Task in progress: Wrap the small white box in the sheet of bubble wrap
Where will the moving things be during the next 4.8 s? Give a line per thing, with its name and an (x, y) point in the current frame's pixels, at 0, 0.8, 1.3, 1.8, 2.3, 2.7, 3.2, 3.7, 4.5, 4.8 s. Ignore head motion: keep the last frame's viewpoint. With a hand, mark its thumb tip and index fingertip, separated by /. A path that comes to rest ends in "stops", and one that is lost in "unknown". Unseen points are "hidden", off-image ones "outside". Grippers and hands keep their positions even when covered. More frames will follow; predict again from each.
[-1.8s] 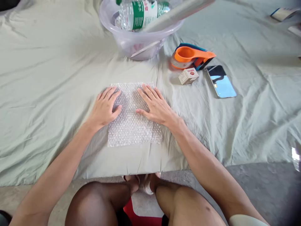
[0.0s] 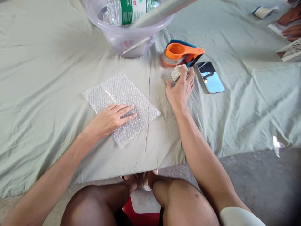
sheet of bubble wrap: (122, 108) (128, 106) (128, 105) (131, 112) (127, 112) (130, 111) (130, 111) (130, 112) (130, 116) (128, 117)
small white box: (179, 73) (183, 74) (162, 72) (129, 99) (128, 94) (128, 91) (125, 92) stops
left hand: (118, 116)/(137, 115) (119, 110)/(120, 95) (121, 110)/(119, 94) (123, 115)/(117, 89) (119, 110)/(108, 81) (123, 113)/(110, 87) (113, 104)/(104, 84) (115, 105)/(108, 84) (115, 97)/(110, 89) (115, 94)/(112, 96)
right hand: (169, 82)/(179, 67) (178, 79)/(184, 65) (172, 65)/(157, 66) (128, 104)/(127, 85) (134, 102)/(129, 86) (133, 100)/(132, 82) (144, 91)/(144, 73) (140, 88)/(140, 79) (137, 90)/(137, 85) (132, 95)/(127, 94)

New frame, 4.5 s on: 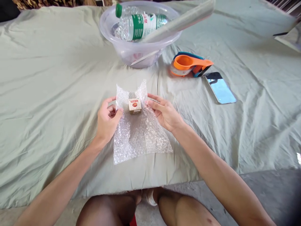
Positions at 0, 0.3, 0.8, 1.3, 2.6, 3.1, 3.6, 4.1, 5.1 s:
sheet of bubble wrap: (138, 127) (136, 128) (133, 127) (144, 126) (135, 132) (135, 132) (136, 135) (136, 136) (144, 124)
left hand: (123, 107)/(118, 99) (124, 104)/(120, 106) (130, 107)/(136, 106) unknown
right hand: (146, 100)/(145, 95) (141, 105)/(135, 104) (139, 110)/(131, 110) (142, 103)/(143, 97) (135, 106)/(140, 97) (134, 108)/(136, 96) (137, 109)/(133, 107) (145, 115)/(134, 110) (139, 114)/(132, 111)

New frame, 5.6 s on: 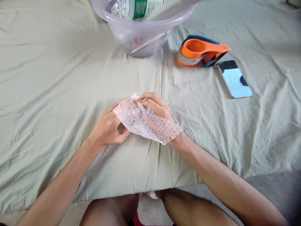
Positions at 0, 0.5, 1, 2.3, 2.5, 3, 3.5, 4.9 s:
sheet of bubble wrap: (143, 119) (143, 110) (141, 108) (136, 106) (137, 107) (138, 112) (138, 115) (138, 115)
left hand: (131, 122)/(141, 107) (136, 108)/(133, 110) (134, 106)/(132, 102) (136, 100)/(130, 107) (133, 105)/(136, 108) (138, 117)/(137, 105) (145, 124)/(137, 110) (130, 115)/(138, 113)
right hand: (140, 108)/(139, 111) (143, 120)/(139, 110) (145, 107)/(148, 114) (136, 107)/(145, 111) (138, 107)/(137, 107) (142, 109)/(140, 113) (138, 115)/(140, 109) (148, 120)/(138, 116)

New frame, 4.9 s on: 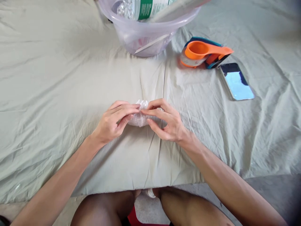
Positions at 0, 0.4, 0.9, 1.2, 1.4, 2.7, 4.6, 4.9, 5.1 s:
sheet of bubble wrap: (139, 114) (138, 117) (138, 118) (142, 119) (146, 117) (139, 120) (139, 122) stops
left hand: (132, 114)/(140, 112) (139, 121)/(142, 108) (141, 124)/(140, 107) (142, 124)/(147, 118) (141, 126)/(147, 123) (143, 129)/(139, 121) (140, 125)/(148, 122) (141, 126)/(148, 123) (141, 126)/(146, 122)
right hand: (149, 120)/(140, 115) (146, 120)/(141, 112) (139, 131)/(138, 109) (140, 129)/(135, 108) (139, 127)/(138, 100) (142, 122)/(141, 110) (261, 97)/(226, 106) outside (299, 220)/outside

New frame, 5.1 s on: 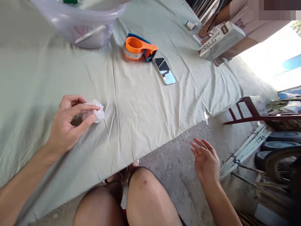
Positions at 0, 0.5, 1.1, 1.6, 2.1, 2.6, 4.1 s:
left hand: (95, 115)/(99, 109) (95, 114)/(97, 110) (94, 115)/(97, 109) (94, 114)/(97, 109) (94, 114)/(98, 110) (96, 119)/(92, 99) (100, 116)/(93, 100)
right hand: (198, 144)/(202, 141) (184, 141)/(183, 136) (178, 138)/(182, 137) (177, 136)/(186, 140) (190, 142)/(194, 143) (133, 123)/(136, 101) (94, 113)/(65, 98)

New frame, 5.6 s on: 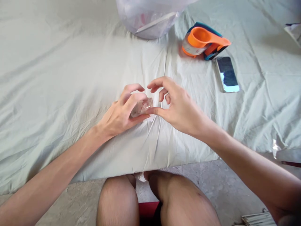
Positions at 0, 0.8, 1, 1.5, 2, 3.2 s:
sheet of bubble wrap: (143, 107) (141, 107) (140, 107) (144, 107) (144, 107) (144, 95)
left hand: (150, 115)/(148, 101) (152, 114)/(147, 88) (151, 114)/(145, 88) (150, 112)/(151, 91) (149, 110)/(146, 92) (151, 106)/(148, 82)
right hand: (143, 109)/(146, 93) (157, 114)/(144, 103) (154, 118)/(144, 102) (150, 116)/(142, 104) (145, 119)/(142, 103) (143, 93)/(135, 79)

